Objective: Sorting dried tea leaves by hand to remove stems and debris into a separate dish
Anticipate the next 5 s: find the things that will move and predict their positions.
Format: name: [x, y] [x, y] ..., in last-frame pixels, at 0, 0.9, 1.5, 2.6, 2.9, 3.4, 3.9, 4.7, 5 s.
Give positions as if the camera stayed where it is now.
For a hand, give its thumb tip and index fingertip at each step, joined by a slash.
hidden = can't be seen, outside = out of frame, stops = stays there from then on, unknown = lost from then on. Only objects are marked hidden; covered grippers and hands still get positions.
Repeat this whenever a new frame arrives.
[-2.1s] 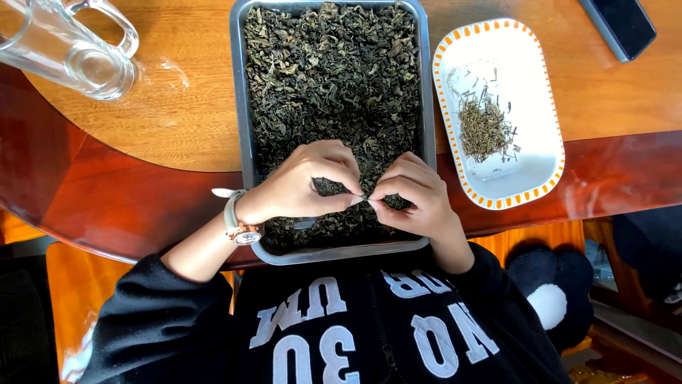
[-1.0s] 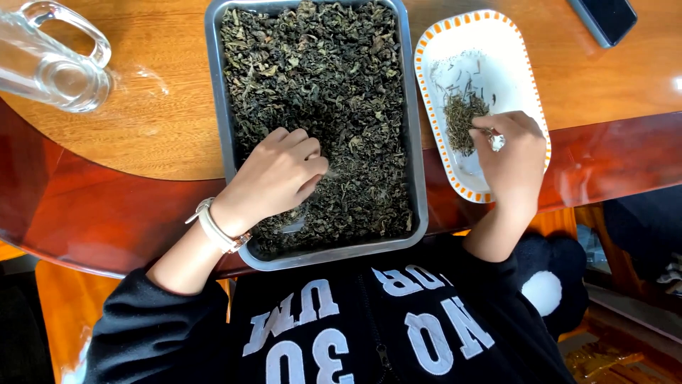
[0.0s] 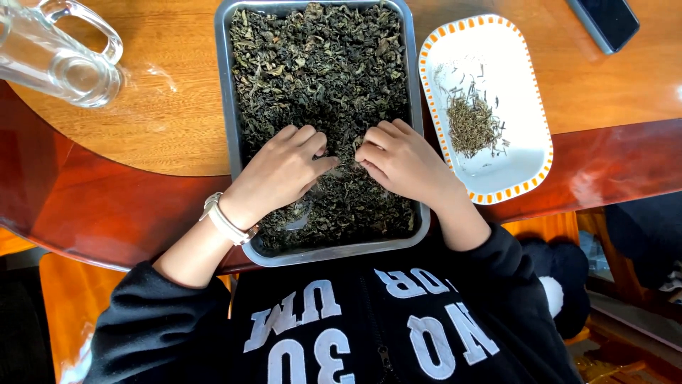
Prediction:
left hand: [314, 176]/[327, 167] [314, 173]/[324, 166] [319, 172]/[323, 172] [319, 176]/[322, 180] [318, 168]/[322, 168] [324, 167]/[321, 170] [327, 172]/[324, 171] [313, 159]/[323, 166] [313, 166]/[313, 162]
right hand: [362, 157]/[367, 161] [357, 161]/[363, 163] [365, 170]/[367, 175] [368, 161]/[364, 164] [364, 162]/[363, 169] [366, 157]/[367, 167] [365, 159]/[367, 167] [469, 128]/[463, 114] [412, 147]/[397, 149]

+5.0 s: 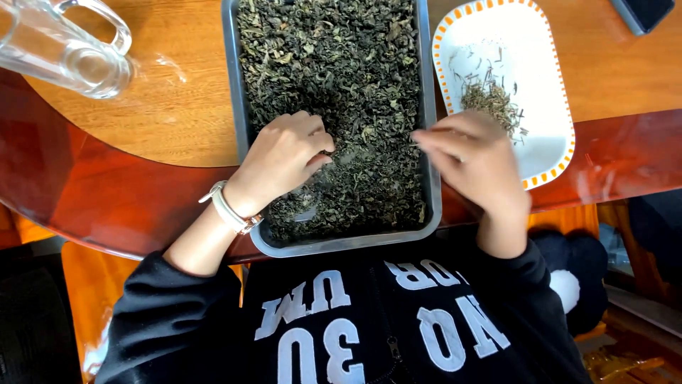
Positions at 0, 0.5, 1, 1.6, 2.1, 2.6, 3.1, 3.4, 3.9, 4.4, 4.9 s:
left hand: [326, 157]/[326, 153] [322, 171]/[322, 133] [321, 207]/[320, 199] [315, 156]/[323, 150] [341, 201]/[349, 187] [336, 184]/[335, 181] [346, 172]/[345, 169] [357, 178]/[356, 175] [355, 177]/[353, 180] [351, 180]/[344, 188] [351, 178]/[341, 190]
right hand: [427, 137]/[411, 139] [373, 170]/[360, 132] [383, 205]/[377, 194] [369, 164]/[359, 155] [369, 161]/[370, 167] [373, 153]/[375, 163] [369, 161]/[373, 168] [365, 171]/[365, 176] [365, 175]/[375, 183] [367, 178]/[375, 187] [366, 177]/[368, 185]

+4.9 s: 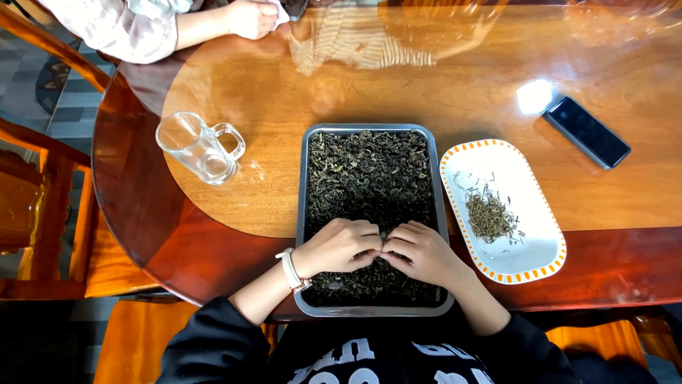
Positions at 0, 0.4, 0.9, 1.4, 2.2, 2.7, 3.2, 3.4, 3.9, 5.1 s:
white dish with orange-patterned rim: [502, 211] [502, 211] [502, 211] [499, 208] [492, 219] [485, 224] [490, 217] stops
left hand: [373, 247]/[365, 255] [367, 232]/[365, 239] [320, 169]/[319, 152] [304, 181]/[316, 146] [299, 207]/[326, 172] [354, 235]/[357, 185] [335, 267]/[359, 197] [344, 271]/[375, 216] [363, 257]/[383, 239] [355, 227]/[364, 229]
right hand: [384, 249]/[386, 256] [389, 245]/[385, 250] [497, 229]/[490, 224] [458, 239]/[465, 232] [453, 251]/[457, 245] [450, 249]/[454, 243] [402, 293]/[389, 237] [392, 284]/[379, 232] [395, 270]/[378, 249] [402, 248]/[394, 239]

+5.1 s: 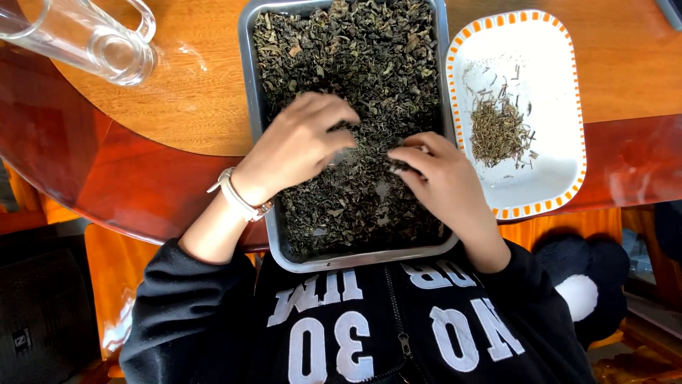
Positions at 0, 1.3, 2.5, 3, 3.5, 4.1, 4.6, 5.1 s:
left hand: [338, 145]/[350, 149] [350, 164]/[352, 152] [327, 141]/[335, 140] [341, 162]/[353, 146] [339, 157]/[350, 148] [338, 183]/[338, 179] [346, 159]/[342, 153] [344, 155]/[343, 154]
right hand: [400, 167]/[390, 157] [384, 182]/[390, 181] [394, 161]/[397, 165] [390, 154]/[378, 146] [391, 186]/[380, 180] [376, 164]/[380, 164] [374, 166]/[375, 169] [366, 173]/[366, 180]

